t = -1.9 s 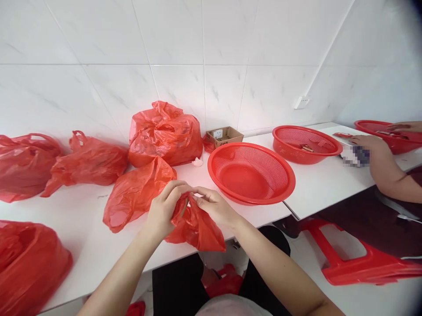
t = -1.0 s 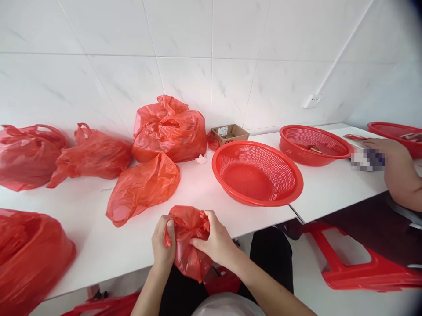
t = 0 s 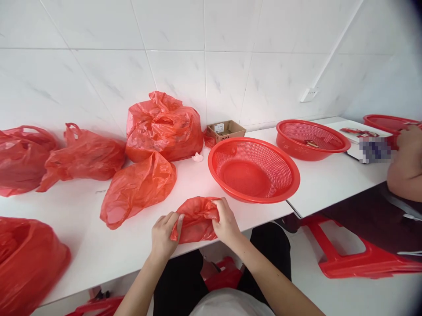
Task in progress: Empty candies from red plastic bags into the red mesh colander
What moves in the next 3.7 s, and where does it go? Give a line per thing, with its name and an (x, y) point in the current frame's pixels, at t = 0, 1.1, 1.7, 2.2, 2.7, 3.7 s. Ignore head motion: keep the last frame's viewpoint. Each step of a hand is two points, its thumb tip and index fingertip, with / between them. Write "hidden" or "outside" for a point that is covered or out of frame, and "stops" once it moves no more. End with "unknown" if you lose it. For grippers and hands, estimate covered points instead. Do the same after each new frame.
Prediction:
small red plastic bag: (196, 219) (200, 224) (187, 243) (216, 256) (188, 245) (183, 251)
left hand: (182, 217)/(181, 227) (190, 220)/(192, 227) (153, 229)/(158, 238) (212, 237)/(213, 235) (190, 214)/(197, 207) (183, 223)/(186, 222)
right hand: (218, 218)/(208, 206) (201, 219)/(201, 205) (228, 213)/(238, 226) (175, 212)/(186, 207) (211, 190)/(211, 187) (190, 235)/(191, 233)

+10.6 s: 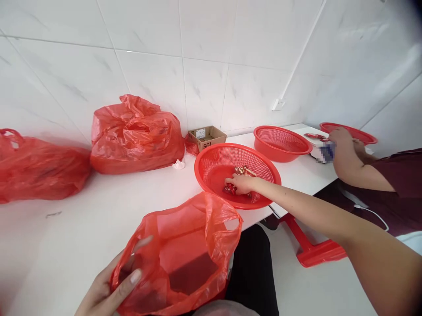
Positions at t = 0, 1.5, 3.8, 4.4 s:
thin red plastic bag: (181, 253) (180, 245) (149, 240) (147, 213)
left hand: (142, 265)/(145, 240) (147, 247)/(135, 221) (6, 256)/(29, 239) (58, 224)/(57, 189)
right hand: (237, 196)/(226, 186) (226, 190)/(224, 187) (195, 209)/(196, 193) (212, 152)/(201, 155)

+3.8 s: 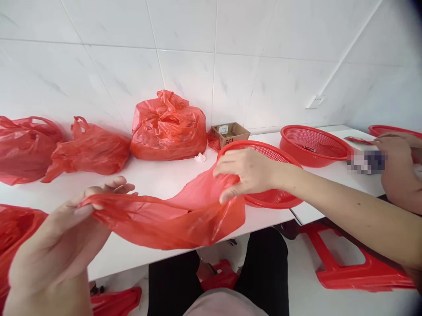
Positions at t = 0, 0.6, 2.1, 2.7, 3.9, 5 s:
thin red plastic bag: (178, 215) (177, 193) (188, 215) (193, 194) (193, 217) (190, 211)
left hand: (88, 202)/(101, 194) (122, 185)/(121, 160) (172, 189)/(184, 180) (172, 229)/(182, 210) (180, 205)/(183, 197) (183, 228)/(189, 238)
right hand: (219, 196)/(220, 182) (239, 144)/(228, 147) (185, 187)/(177, 182) (200, 153)/(201, 160) (201, 190)/(200, 193) (197, 178)/(195, 182)

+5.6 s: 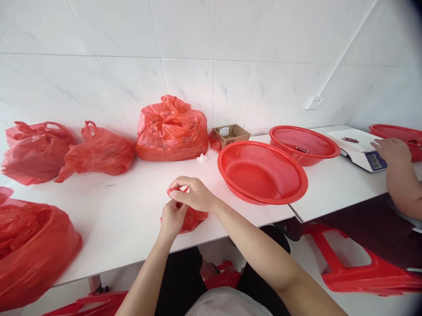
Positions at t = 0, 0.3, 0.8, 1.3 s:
left hand: (191, 200)/(187, 206) (187, 197)/(190, 203) (190, 205)/(188, 203) (185, 206)/(177, 207)
right hand: (172, 192)/(170, 195) (186, 182)/(185, 181) (196, 201)/(194, 197) (199, 204)/(188, 200)

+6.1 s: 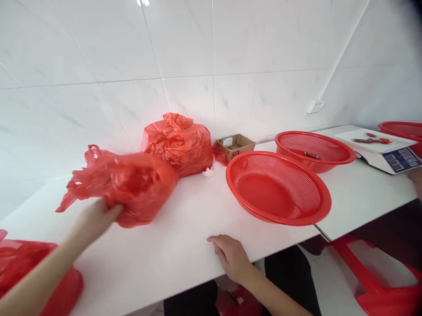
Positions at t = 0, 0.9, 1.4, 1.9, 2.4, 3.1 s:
red bag stuffed with bags: hidden (176, 218) (165, 208) (162, 209) (152, 217) (122, 225)
right hand: (218, 245)/(208, 242) (221, 240)/(224, 220) (191, 210)/(186, 202) (201, 198)/(194, 188) (189, 219)/(188, 219) (249, 210)/(250, 212)

